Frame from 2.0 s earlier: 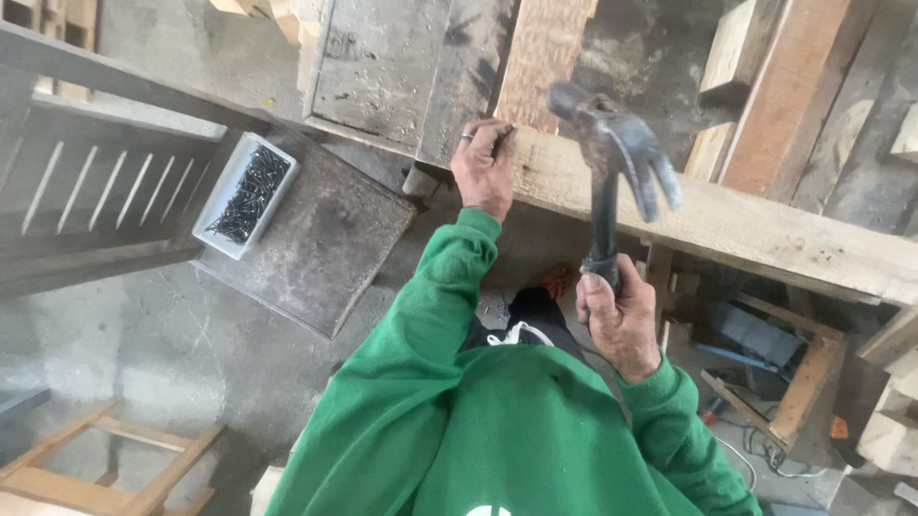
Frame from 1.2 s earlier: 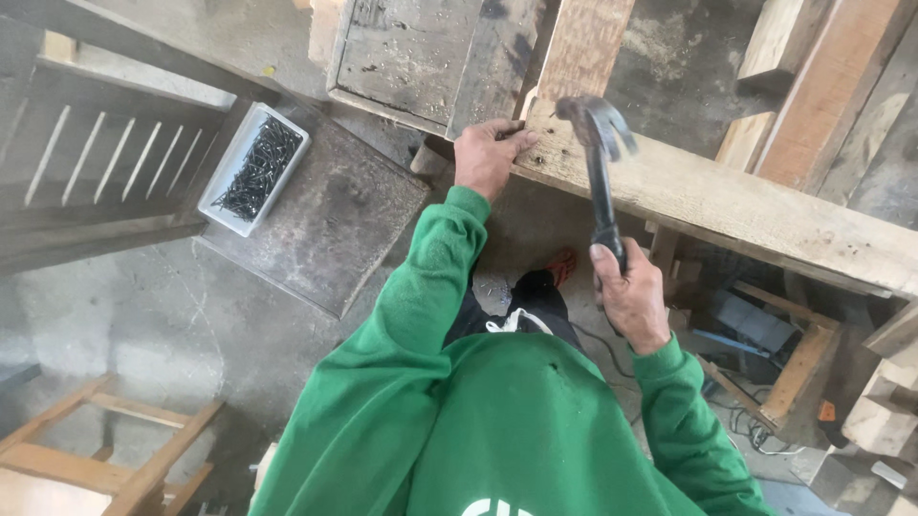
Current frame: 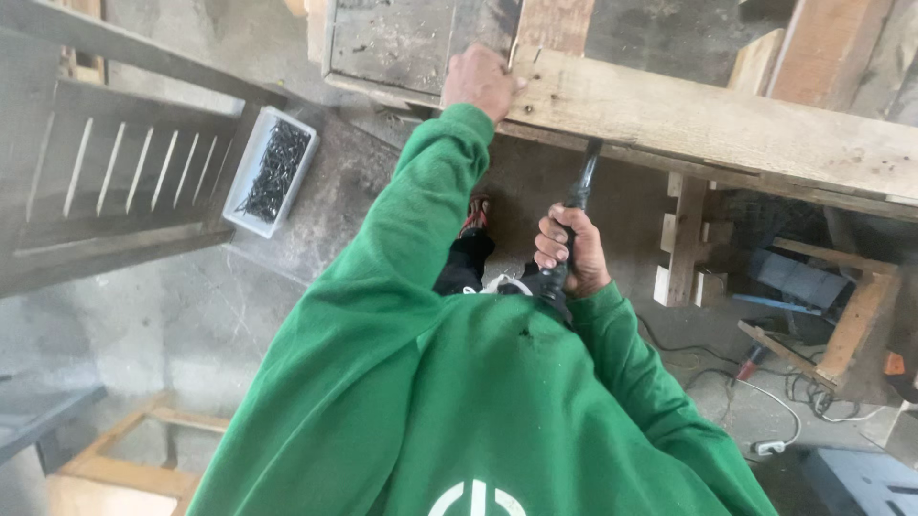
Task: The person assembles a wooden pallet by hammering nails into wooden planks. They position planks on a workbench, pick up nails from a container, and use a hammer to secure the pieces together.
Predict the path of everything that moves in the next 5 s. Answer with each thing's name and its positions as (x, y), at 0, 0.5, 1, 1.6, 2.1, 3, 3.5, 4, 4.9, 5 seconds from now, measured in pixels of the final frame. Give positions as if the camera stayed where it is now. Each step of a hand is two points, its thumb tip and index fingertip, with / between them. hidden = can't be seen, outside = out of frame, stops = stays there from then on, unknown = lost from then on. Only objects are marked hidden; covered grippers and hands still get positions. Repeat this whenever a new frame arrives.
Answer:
claw hammer with black grip: (578, 205) (579, 206) (576, 157) (586, 158) (603, 202) (593, 199) (574, 237) (615, 188) (596, 232) (621, 157)
pale wooden plank with dark nail holes: (724, 130) (719, 131) (703, 129) (702, 125) (716, 122) (695, 115) (698, 128) (710, 113) (720, 118) (721, 106)
left hand: (524, 81)/(508, 86) (523, 88)/(503, 88) (512, 90)/(486, 90) (508, 85)/(485, 85) (505, 93)/(481, 78) (512, 79)/(477, 73) (515, 85)/(480, 68) (512, 82)/(502, 80) (526, 58)/(498, 60) (525, 51)/(501, 60)
right hand: (565, 216)/(568, 226) (563, 224)/(564, 232) (565, 174)/(565, 178) (569, 164)/(577, 175) (606, 227)/(597, 234) (664, 210)/(656, 173) (652, 229)/(628, 192) (688, 214)/(679, 171) (665, 218)/(659, 194) (683, 192)/(680, 154)

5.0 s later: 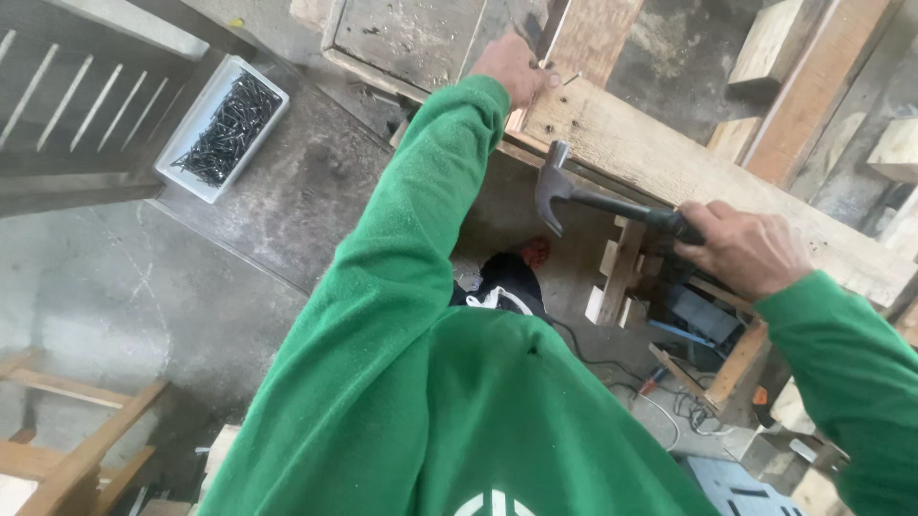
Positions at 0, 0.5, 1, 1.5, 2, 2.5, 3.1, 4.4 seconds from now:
claw hammer with black grip: (624, 209) (613, 291) (577, 246) (579, 264) (675, 213) (850, 332) (829, 334) (881, 343)
pale wooden plank with dark nail holes: (717, 186) (721, 193) (714, 202) (709, 192) (705, 207) (703, 219) (698, 226) (694, 216)
handful of dark nails: hidden hidden hidden hidden (508, 113) (489, 124) (499, 102) hidden
left hand: (557, 81)/(529, 82) (549, 104)/(531, 89) (546, 116)/(534, 108) (541, 116)/(527, 119) (525, 116)/(516, 114) (513, 120)/(507, 119) (523, 101)/(516, 104) (530, 104)/(521, 80)
right hand: (672, 256)/(677, 221) (599, 339)/(603, 335) (557, 258)/(555, 266) (563, 288)/(560, 292) (642, 261)/(638, 264) (814, 335)/(792, 332) (801, 357)/(803, 370) (846, 357)/(837, 366)

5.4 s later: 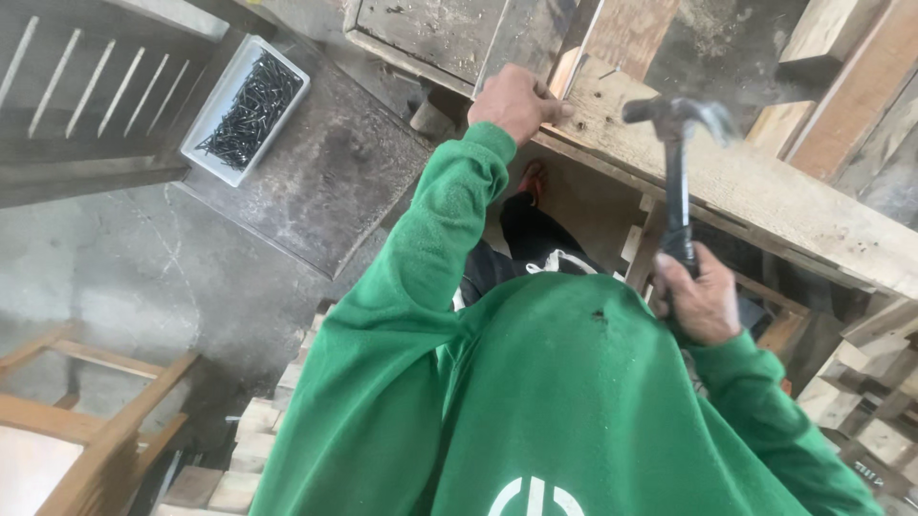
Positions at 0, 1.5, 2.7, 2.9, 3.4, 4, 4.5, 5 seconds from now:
claw hammer with black grip: (677, 201) (640, 192) (687, 163) (717, 162) (715, 152) (713, 141) (641, 216) (831, 306)
pale wooden plank with dark nail holes: (753, 189) (721, 137) (727, 190) (727, 192) (733, 185) (723, 195) (788, 241) (788, 241)
handful of dark nails: hidden hidden hidden hidden hidden hidden (571, 115) (770, 244)
left hand: (571, 112)/(549, 114) (566, 58)/(552, 57) (499, 19)/(485, 32) (494, 22)/(482, 32) (500, 21)/(488, 33) (495, 47)/(483, 58) (583, 76)/(598, 55) (798, 217)/(796, 218)
right hand: (661, 258)/(664, 263) (709, 212)/(712, 175) (679, 217)/(656, 218) (650, 181)/(639, 177) (721, 199)/(701, 204) (682, 215)/(665, 210) (626, 254)/(618, 264) (793, 334)/(768, 331)

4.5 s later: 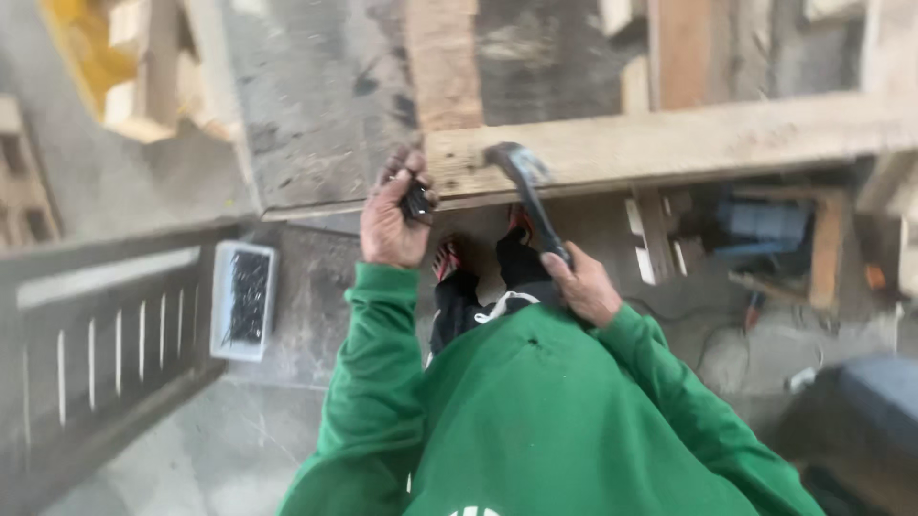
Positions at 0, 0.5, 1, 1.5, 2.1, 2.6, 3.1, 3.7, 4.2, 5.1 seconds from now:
claw hammer with black grip: (539, 218) (753, 174) (825, 118) outside outside outside (815, 187) (782, 223) (692, 230) (804, 131)
pale wooden plank with dark nail holes: (674, 143) (674, 143) (674, 143) (674, 143) (674, 143) (674, 143) (674, 143) (674, 143) (686, 129) (690, 125)
handful of dark nails: (416, 202) (636, 179) (681, 59) hidden hidden hidden (704, 131) (689, 131) (714, 84) (708, 94)
left hand: (402, 175)/(402, 154) (637, 148)/(638, 148) (704, 41)/(696, 59) (707, 7)/(686, 18) (702, 8)/(682, 22) (674, 12)/(664, 24) (714, 88)/(707, 99) (710, 125)/(698, 131) (737, 89)/(721, 93) (725, 88)/(720, 88)
right hand: (547, 255)/(553, 263) (739, 219)/(722, 227) (820, 151)/(803, 161) outside/(772, 8) outside/(749, 19) outside (811, 221)/(794, 218) (776, 265)/(779, 246) (709, 248)/(713, 225) (815, 189)/(815, 168)

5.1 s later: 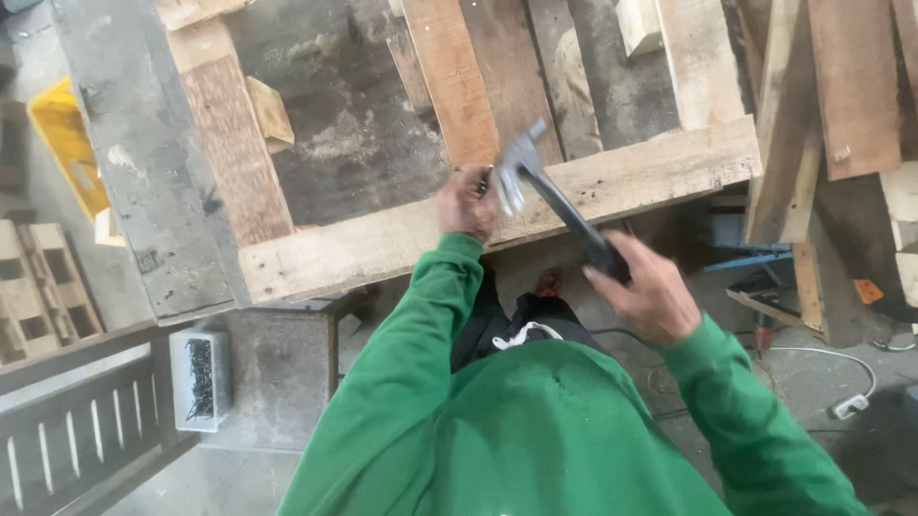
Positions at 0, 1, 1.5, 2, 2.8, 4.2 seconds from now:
claw hammer with black grip: (567, 212) (417, 23) (429, 94) (546, 108) (511, 320) (529, 305)
pale wooden plank with dark nail holes: (509, 205) (522, 205) (517, 211) (521, 201) (538, 206) (534, 201)
handful of dark nails: (480, 186) (485, 187) (482, 191) (470, 162) (457, 185) (468, 180)
left hand: (498, 175)/(492, 177) (502, 180)/(494, 182) (498, 180)/(491, 184) (488, 153)/(487, 159) (479, 178)/(474, 188) (491, 172)/(484, 180)
right hand: (592, 277)/(599, 248) (437, 68)/(448, 48) (465, 134)/(463, 97) (568, 164)/(569, 132) (558, 353)/(548, 318) (556, 349)/(553, 308)

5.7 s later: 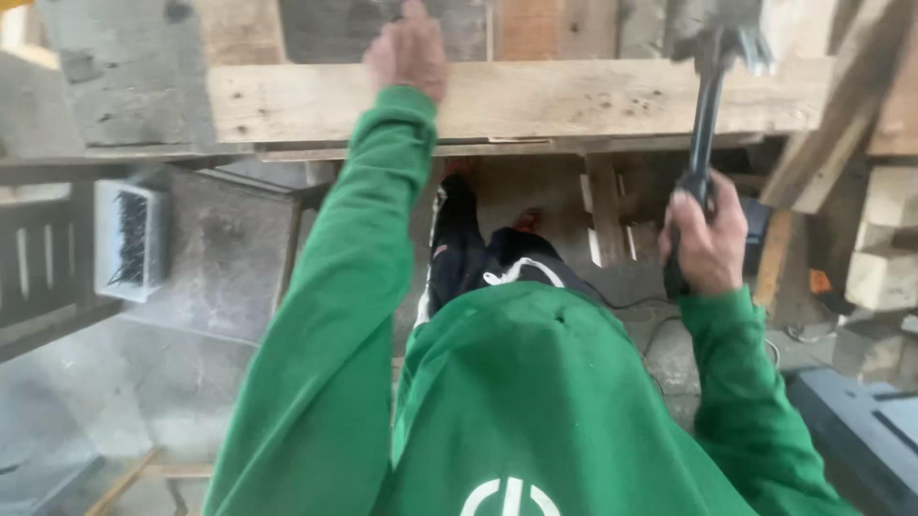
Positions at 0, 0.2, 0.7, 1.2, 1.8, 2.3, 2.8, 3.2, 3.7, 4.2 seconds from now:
claw hammer with black grip: (701, 143) (693, 143) (681, 137) (692, 130) (649, 150) (604, 219) (594, 208) (615, 145) outside outside
pale wooden plank with dark nail holes: (516, 99) (519, 103) (516, 100) (527, 86) (528, 85) (511, 78) (503, 78) (495, 77) (486, 78) (490, 98)
handful of dark nails: hidden hidden hidden hidden (473, 98) (496, 29) hidden hidden hidden hidden
left hand: (433, 23)/(425, 29) (435, 33)/(425, 36) (422, 32)/(410, 35) (440, 10)/(425, 16) (467, 47)/(475, 67) (515, 18)/(506, 41) (524, 34)/(511, 41) (514, 29)/(504, 33) (504, 55)/(498, 49) (505, 79)/(499, 67)
right hand: (681, 200)/(692, 177) (676, 176)/(685, 160) (655, 170)/(663, 155) (661, 173)/(663, 174) (622, 202)/(627, 207) (606, 275)/(615, 266) (625, 260)/(632, 235) (620, 200)/(619, 203) outside outside

